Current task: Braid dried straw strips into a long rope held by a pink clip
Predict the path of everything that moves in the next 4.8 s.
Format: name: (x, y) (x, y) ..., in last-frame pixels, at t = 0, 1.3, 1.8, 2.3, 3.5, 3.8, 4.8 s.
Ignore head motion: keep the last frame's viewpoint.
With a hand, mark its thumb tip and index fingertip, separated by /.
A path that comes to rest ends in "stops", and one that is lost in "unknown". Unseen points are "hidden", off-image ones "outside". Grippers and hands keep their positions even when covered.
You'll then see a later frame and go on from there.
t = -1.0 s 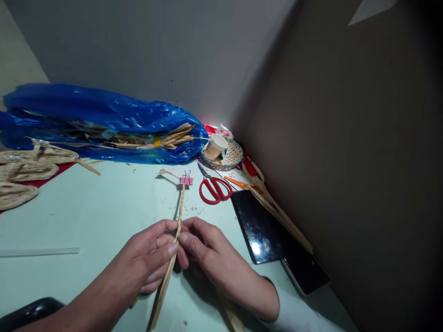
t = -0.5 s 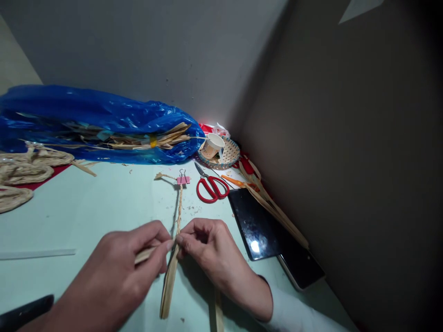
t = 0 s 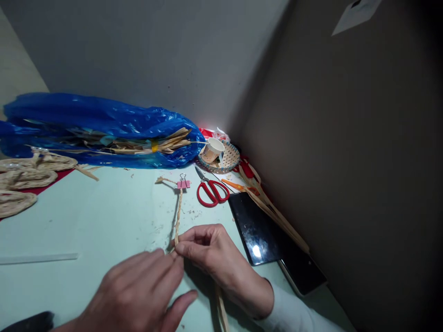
dried straw strip: hidden hidden hidden (266, 196) (186, 285) (186, 288) (177, 287)
dried straw strip: hidden hidden hidden hidden (209, 285) (275, 231) (275, 220)
left hand: (176, 275)/(185, 269) (185, 244)/(183, 251) unknown
right hand: (169, 250)/(173, 254) (167, 286)/(162, 277) (252, 191)/(247, 196) (264, 192)/(257, 199) (180, 240)/(194, 241) (251, 191)/(249, 197) (167, 240)/(184, 242)

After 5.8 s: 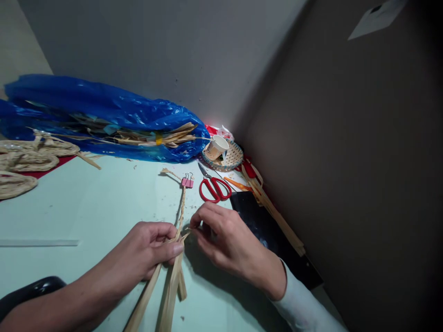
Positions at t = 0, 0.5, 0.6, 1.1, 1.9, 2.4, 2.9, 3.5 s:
dried straw strip: (172, 286) (167, 287) (167, 287) (173, 290) (210, 275) (203, 293) (220, 313) (219, 311)
left hand: (194, 250)/(172, 254) (193, 253)/(171, 253) (192, 253)/(171, 255) (194, 253)/(174, 255) (193, 238)/(187, 255) (195, 251)/(188, 249) (189, 244)/(187, 245) (185, 253)/(178, 241)
right hand: (197, 232)/(193, 237) (199, 225)/(202, 234) (206, 219)/(206, 228) (199, 262)/(198, 262) (191, 226)/(203, 232) (186, 245)/(195, 241) (181, 244)/(177, 251) (176, 243)/(179, 258)

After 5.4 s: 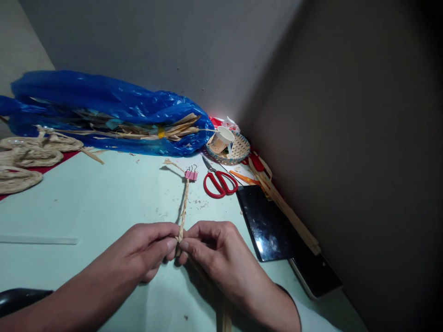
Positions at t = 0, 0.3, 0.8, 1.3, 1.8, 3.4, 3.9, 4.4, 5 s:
left hand: (183, 240)/(175, 258) (182, 237)/(164, 261) (185, 238)/(178, 257) (186, 244)/(175, 267) (183, 236)/(169, 262) (171, 263)/(180, 276) unknown
right hand: (180, 244)/(174, 263) (186, 245)/(179, 262) (190, 247)/(195, 265) (170, 266)/(168, 273) (177, 237)/(176, 240) (178, 247)/(181, 257) (169, 253)/(175, 255) (175, 246)/(179, 256) (188, 249)/(191, 264)

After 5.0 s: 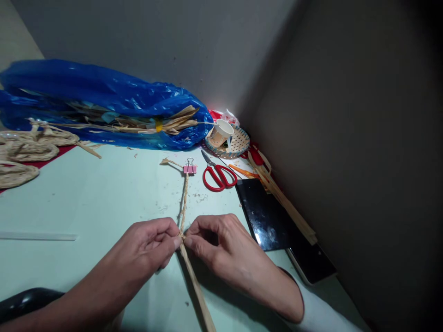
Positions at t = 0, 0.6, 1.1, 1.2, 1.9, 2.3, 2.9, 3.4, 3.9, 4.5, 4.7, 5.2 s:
dried straw strip: (288, 208) (288, 208) (288, 208) (288, 208) hidden hidden (274, 201) (268, 225) (272, 242) (267, 221) stops
dried straw strip: hidden hidden hidden hidden hidden hidden hidden hidden (227, 202) (195, 235) (200, 232) (198, 253)
left hand: (188, 240)/(169, 257) (186, 236)/(173, 254) (189, 238)/(169, 253) (189, 239)/(170, 253) (190, 233)/(174, 249) (192, 233)/(173, 250) (190, 233)/(174, 248) (188, 233)/(173, 249) (188, 235)/(174, 248) (186, 235)/(179, 245) (188, 236)/(182, 245) (188, 234)/(174, 248)
right hand: (188, 240)/(191, 255) (181, 234)/(185, 243) (193, 224)/(195, 238) (198, 222)/(201, 234) (270, 182)/(266, 186) (276, 182)/(273, 185) (284, 171)/(276, 175) (263, 167)/(257, 174) (237, 194)/(240, 229) (190, 237)/(203, 260) (197, 237)/(209, 256) (200, 256)/(220, 280)

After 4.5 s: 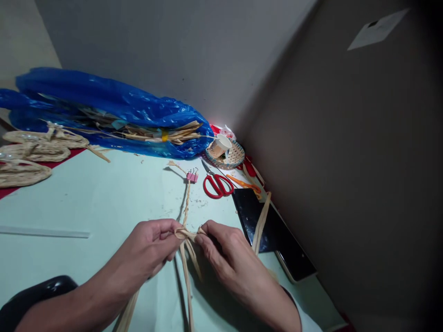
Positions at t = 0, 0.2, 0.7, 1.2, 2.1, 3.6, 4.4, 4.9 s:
dried straw strip: (261, 223) (261, 223) (261, 223) (259, 243) (261, 235) (272, 202) stops
dried straw strip: (201, 234) (204, 232) (204, 250) (275, 259) (277, 232) (246, 284) (192, 280) (187, 276)
left hand: (194, 233)/(185, 244) (197, 233)/(188, 244) (196, 233)/(181, 246) (197, 233)/(183, 248) (197, 235)/(181, 251) (196, 233)/(178, 249) (197, 238)/(184, 250) (196, 239)/(177, 250)
right hand: (197, 236)/(208, 256) (202, 236)/(212, 254) (205, 253)/(222, 272) (241, 197)/(245, 213) (264, 200)/(265, 205) (224, 251)/(220, 237) (194, 264)/(177, 262) (200, 236)/(189, 224)

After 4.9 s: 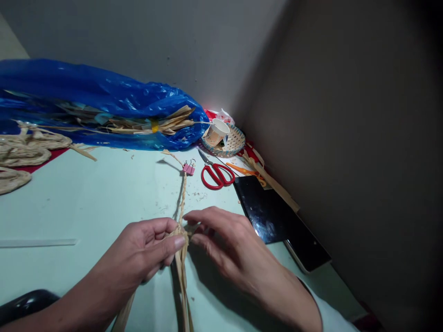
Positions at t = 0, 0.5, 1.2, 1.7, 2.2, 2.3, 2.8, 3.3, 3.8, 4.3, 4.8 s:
dried straw strip: (184, 281) (181, 280) (185, 300) (198, 293) (202, 290) (201, 290) (205, 285) (204, 287) hidden hidden hidden
left hand: (192, 238)/(173, 251) (192, 245)/(174, 253) (192, 238)/(175, 252) (193, 236)/(184, 248) (191, 240)/(197, 230) (192, 238)/(198, 228) (191, 237)/(184, 230) (190, 233)/(181, 241) (192, 238)/(182, 245) (191, 245)/(184, 249) (185, 241)/(178, 246)
right hand: (196, 235)/(184, 222) (193, 235)/(184, 239) (219, 286)/(225, 299) (185, 254)/(191, 264) (185, 240)/(187, 235) (185, 239)/(188, 235) (184, 235)/(194, 252) (176, 233)/(180, 254) (193, 243)/(195, 258) (193, 254)/(189, 262) (190, 255)/(173, 255)

